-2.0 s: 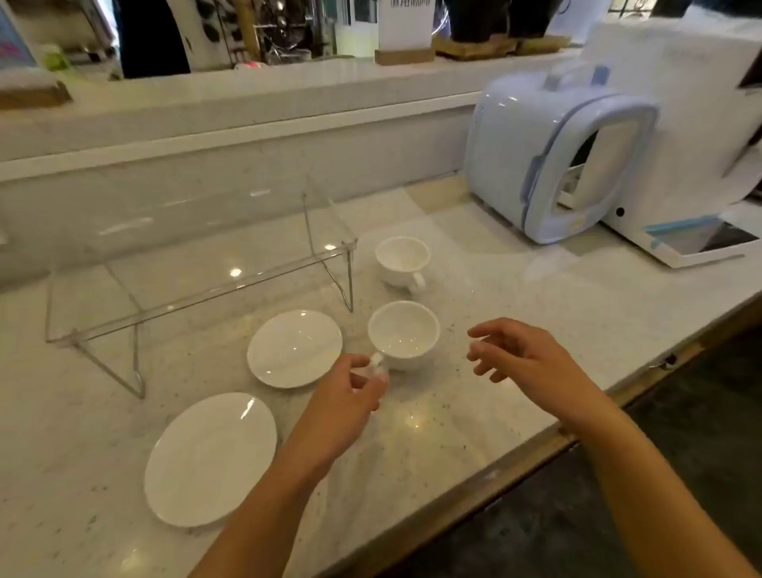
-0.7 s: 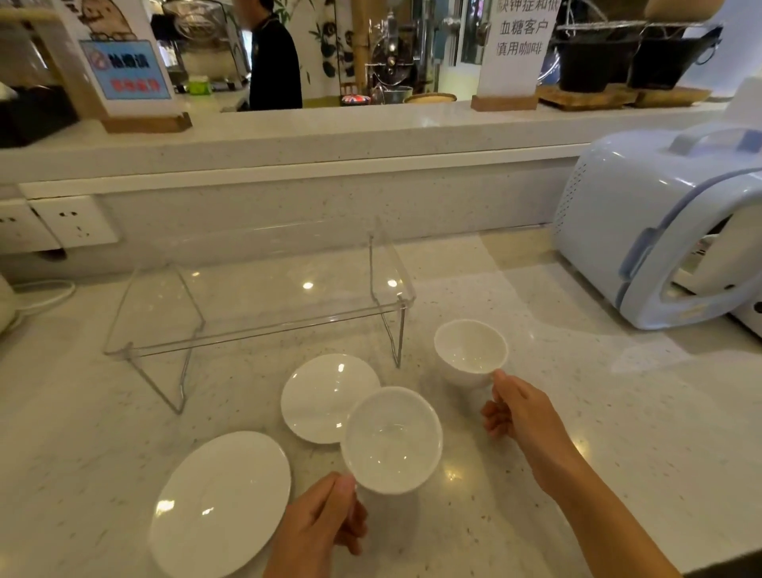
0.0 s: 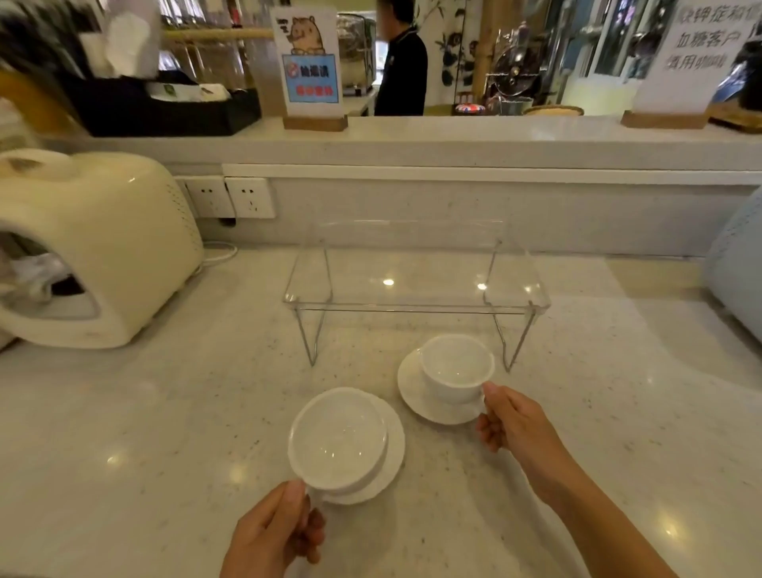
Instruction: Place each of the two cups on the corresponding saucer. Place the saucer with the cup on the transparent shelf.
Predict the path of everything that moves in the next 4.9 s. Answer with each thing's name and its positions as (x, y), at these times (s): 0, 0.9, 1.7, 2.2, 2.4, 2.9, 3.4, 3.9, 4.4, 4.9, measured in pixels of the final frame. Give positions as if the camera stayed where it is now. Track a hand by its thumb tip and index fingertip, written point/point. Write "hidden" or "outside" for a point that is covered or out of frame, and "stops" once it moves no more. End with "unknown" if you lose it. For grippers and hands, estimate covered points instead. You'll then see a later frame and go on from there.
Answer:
larger white cup: (338, 442) (345, 430) (348, 425) (348, 425) (344, 430) (359, 403) (369, 249) (348, 232) (351, 240) (349, 239)
larger white saucer: (355, 455) (355, 455) (355, 455) (355, 455) (345, 458) (357, 426) (369, 282) (350, 259) stops
left hand: (299, 478)/(303, 531) (311, 455)/(323, 503) (278, 419)/(280, 422) (328, 395)/(327, 420) (324, 416)/(322, 432) (314, 412)/(313, 400) (331, 240)/(330, 264) (324, 216)/(316, 236) (327, 223)/(316, 243) (330, 230)/(309, 257)
right hand: (485, 382)/(481, 415) (476, 400)/(467, 403) (429, 435)/(424, 443) (377, 429)/(382, 444) (378, 425)/(382, 445) (406, 398)/(409, 379) (419, 230)/(411, 247) (380, 213)/(376, 237) (379, 221)/(376, 254) (376, 215)/(379, 245)

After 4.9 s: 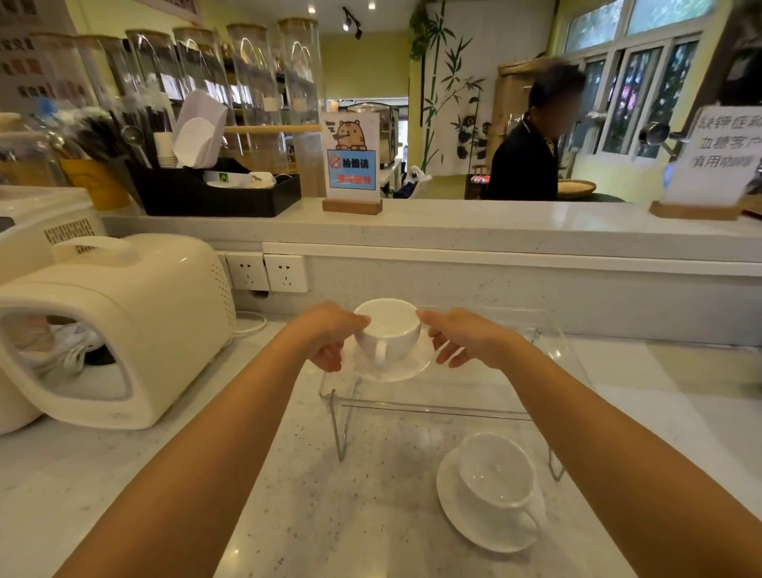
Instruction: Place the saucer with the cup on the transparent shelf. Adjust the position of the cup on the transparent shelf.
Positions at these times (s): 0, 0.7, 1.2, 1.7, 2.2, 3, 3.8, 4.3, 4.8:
smaller white cup: (497, 476) (497, 476) (493, 474) (498, 504) (546, 442) (506, 315) (493, 331) (499, 332) (486, 333)
smaller white saucer: (489, 498) (489, 498) (489, 502) (496, 539) (537, 473) (500, 344) (491, 357) (495, 359) (479, 357)
left hand: (369, 320)/(346, 344) (458, 481)/(434, 444) (469, 470)/(456, 496) (466, 489)/(459, 500) (489, 418)/(492, 422) (473, 292)/(455, 306) (453, 317)/(454, 326) (481, 307)/(462, 311) (401, 473)/(397, 457)
right hand: (416, 307)/(418, 336) (540, 434)/(528, 442) (525, 456)/(518, 477) (530, 501)/(521, 514) (615, 462)/(578, 441) (538, 310)/(527, 336) (519, 318)/(521, 346) (517, 320)/(526, 348) (498, 324)/(486, 330)

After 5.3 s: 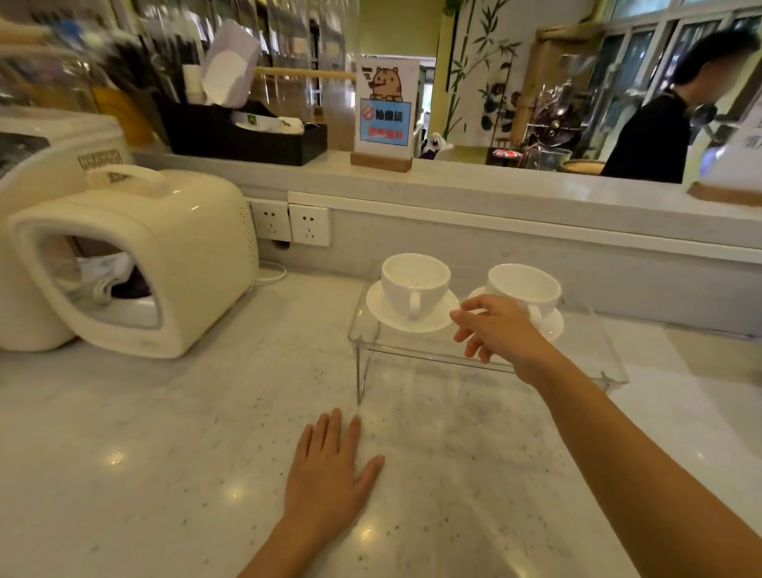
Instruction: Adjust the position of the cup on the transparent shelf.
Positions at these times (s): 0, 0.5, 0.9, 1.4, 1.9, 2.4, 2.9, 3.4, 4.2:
smaller white cup: (524, 291) (524, 291) (524, 291) (524, 291) (524, 291) (524, 291) (524, 291) (523, 295) (547, 300)
smaller white saucer: (519, 313) (519, 313) (519, 313) (519, 313) (519, 313) (519, 313) (519, 313) (515, 315) (538, 320)
right hand: (450, 309)/(454, 305) (447, 315)/(445, 321) (439, 317)/(441, 313) (444, 316)/(443, 311) (445, 314)/(445, 309) (537, 314)/(526, 322) (549, 329)/(556, 328) (548, 329)/(564, 313) (563, 335)/(582, 322)

